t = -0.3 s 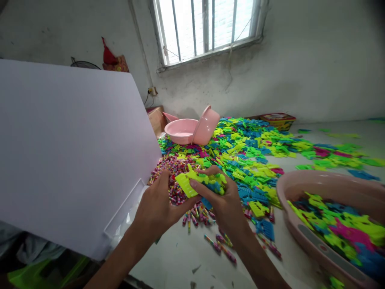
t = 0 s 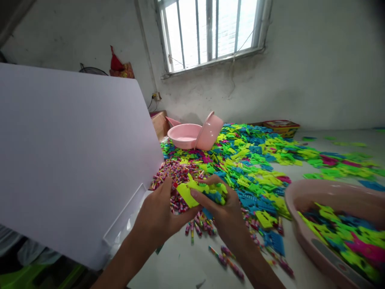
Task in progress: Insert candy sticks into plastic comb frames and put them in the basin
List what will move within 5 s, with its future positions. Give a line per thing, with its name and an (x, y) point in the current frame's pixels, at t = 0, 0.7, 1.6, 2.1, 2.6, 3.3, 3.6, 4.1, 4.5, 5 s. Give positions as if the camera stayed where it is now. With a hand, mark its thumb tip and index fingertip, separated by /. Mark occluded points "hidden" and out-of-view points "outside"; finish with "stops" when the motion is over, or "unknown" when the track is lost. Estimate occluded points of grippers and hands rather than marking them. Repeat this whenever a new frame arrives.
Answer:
bunch of yellow and blue comb frames: (200, 193) (195, 194) outside hidden hidden hidden hidden hidden hidden hidden
blue comb frame: hidden hidden hidden hidden (219, 172) (206, 173) (213, 169) (209, 168) (200, 176) (191, 185)
blue comb frame: hidden hidden hidden hidden hidden hidden (213, 184) (218, 204) stops
handful of candy sticks: hidden hidden hidden hidden hidden (192, 166) (195, 175) (187, 168) (186, 171) (178, 180)
left hand: (197, 206)/(180, 190) (191, 207)/(173, 200) (192, 180)/(182, 168) (183, 175)/(182, 170) unknown
right hand: (194, 190)/(201, 188) (187, 193)/(195, 191) (340, 195)/(372, 186) (246, 187)/(244, 180) (216, 166)/(216, 168) (208, 164)/(212, 168) (209, 165)/(212, 166) (202, 169)/(207, 172) (196, 177)/(202, 180) (188, 184)/(189, 186)

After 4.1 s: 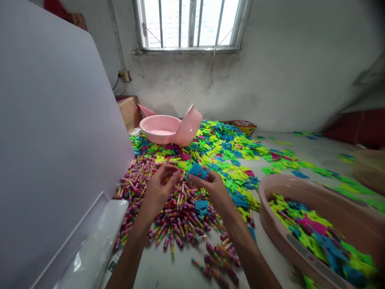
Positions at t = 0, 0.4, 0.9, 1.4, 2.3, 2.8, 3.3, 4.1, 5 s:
blue comb frame: (197, 172) (190, 186) (177, 199) (165, 206) (161, 205) (161, 204) (222, 199) (214, 214) (196, 256)
blue comb frame: (202, 207) (202, 207) (202, 207) (202, 207) (202, 207) (202, 207) (202, 207) (197, 212) (183, 260)
handful of candy sticks: (170, 173) (170, 179) (158, 193) (148, 203) (144, 206) hidden hidden hidden hidden
left hand: (181, 173)/(179, 173) (177, 188)/(176, 183) (178, 210)/(160, 201) (162, 212)/(146, 208) (163, 219)/(142, 215) (161, 216)/(149, 219) (181, 200)/(177, 195) (177, 207)/(179, 199) (189, 279)/(169, 250)
right hand: (190, 174)/(193, 177) (186, 189)/(192, 190) (174, 200)/(175, 200) (159, 208)/(163, 210) (155, 204)/(157, 207) (156, 201)/(160, 205) (216, 196)/(215, 194) (202, 207)/(201, 209) (176, 253)/(182, 259)

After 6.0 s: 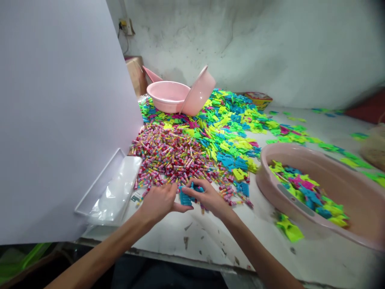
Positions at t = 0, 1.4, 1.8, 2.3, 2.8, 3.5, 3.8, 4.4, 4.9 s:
blue comb frame: (197, 191) hidden (212, 182) (209, 188) (209, 192) (205, 191) (208, 190) (234, 160) (226, 160)
yellow comb frame: hidden hidden (197, 174) (192, 180) (190, 186) (188, 185) (191, 184) (226, 160) hidden
handful of candy sticks: hidden (190, 158) (177, 174) (175, 178) (176, 185) hidden hidden hidden hidden
left hand: (190, 206)/(174, 193) (194, 161)/(193, 163) (183, 174)/(178, 173) (193, 189)/(182, 183) (194, 199)/(175, 188) (192, 197)/(176, 191) (193, 195)/(180, 191) (194, 172)/(192, 166) (178, 163)/(179, 162)

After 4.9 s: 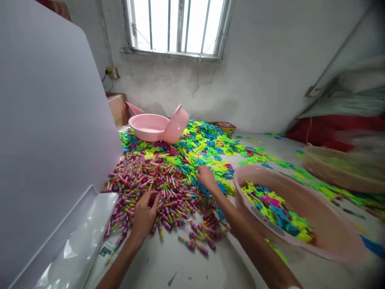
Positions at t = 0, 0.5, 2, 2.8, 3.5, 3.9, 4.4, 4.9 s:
blue comb frame: (202, 188) (193, 190) (193, 216) (197, 221) (194, 227) (194, 228) (191, 224) (210, 196)
yellow comb frame: hidden hidden (186, 223) (189, 230) (187, 233) (186, 235) (185, 234) hidden
green comb frame: hidden (176, 203) (167, 216) (169, 222) (166, 227) (165, 230) (167, 225) (202, 195)
handful of candy sticks: (153, 199) (154, 200) (150, 216) (154, 216) (153, 220) hidden hidden hidden
left hand: (158, 196)/(159, 194) (160, 194)/(161, 194) (154, 220)/(157, 219) (168, 239)/(157, 218) (172, 238)/(154, 226) (171, 240)/(153, 234) (172, 239)/(157, 236) (174, 210)/(173, 202)
right hand: (194, 170)/(196, 169) (178, 189)/(179, 192) (172, 212)/(179, 210) (174, 218)/(184, 220) (173, 222)/(180, 227) (170, 226)/(178, 229) (172, 217)/(179, 220) (199, 188)/(195, 182)

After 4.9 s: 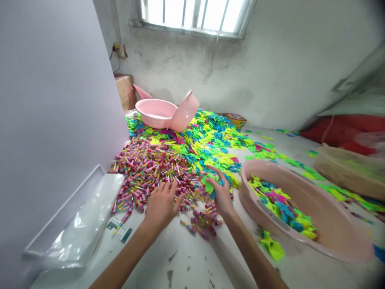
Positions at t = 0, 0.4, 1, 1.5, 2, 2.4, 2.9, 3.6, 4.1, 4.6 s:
blue comb frame: (217, 186) (211, 194) (201, 208) (192, 211) (189, 217) (191, 220) (189, 224) (188, 227) (186, 229) (193, 224)
green comb frame: (209, 185) (203, 192) (192, 205) (184, 209) (183, 209) (186, 215) (183, 221) (181, 224) (179, 229) (186, 222)
yellow comb frame: hidden hidden (177, 191) (168, 192) (168, 200) (171, 205) (168, 208) (167, 212) (166, 214) (173, 206)
handful of candy sticks: hidden hidden (160, 188) (155, 196) (149, 202) (154, 206) (155, 206) (153, 209) hidden hidden
left hand: (179, 195)/(178, 188) (164, 191)/(165, 189) (160, 191)/(161, 188) (157, 201)/(161, 189) (147, 200)/(153, 196) (153, 202)/(157, 208) (172, 221)/(157, 204) (171, 225)/(156, 209) (169, 229)/(155, 217) (171, 220)/(159, 208)
right hand: (206, 178)/(202, 171) (198, 165)/(200, 164) (183, 193)/(181, 185) (175, 195)/(175, 191) (173, 196)/(172, 183) (175, 199)/(174, 191) (173, 207)/(173, 196) (175, 210)/(173, 201) (173, 212)/(173, 201) (180, 205)/(180, 197)

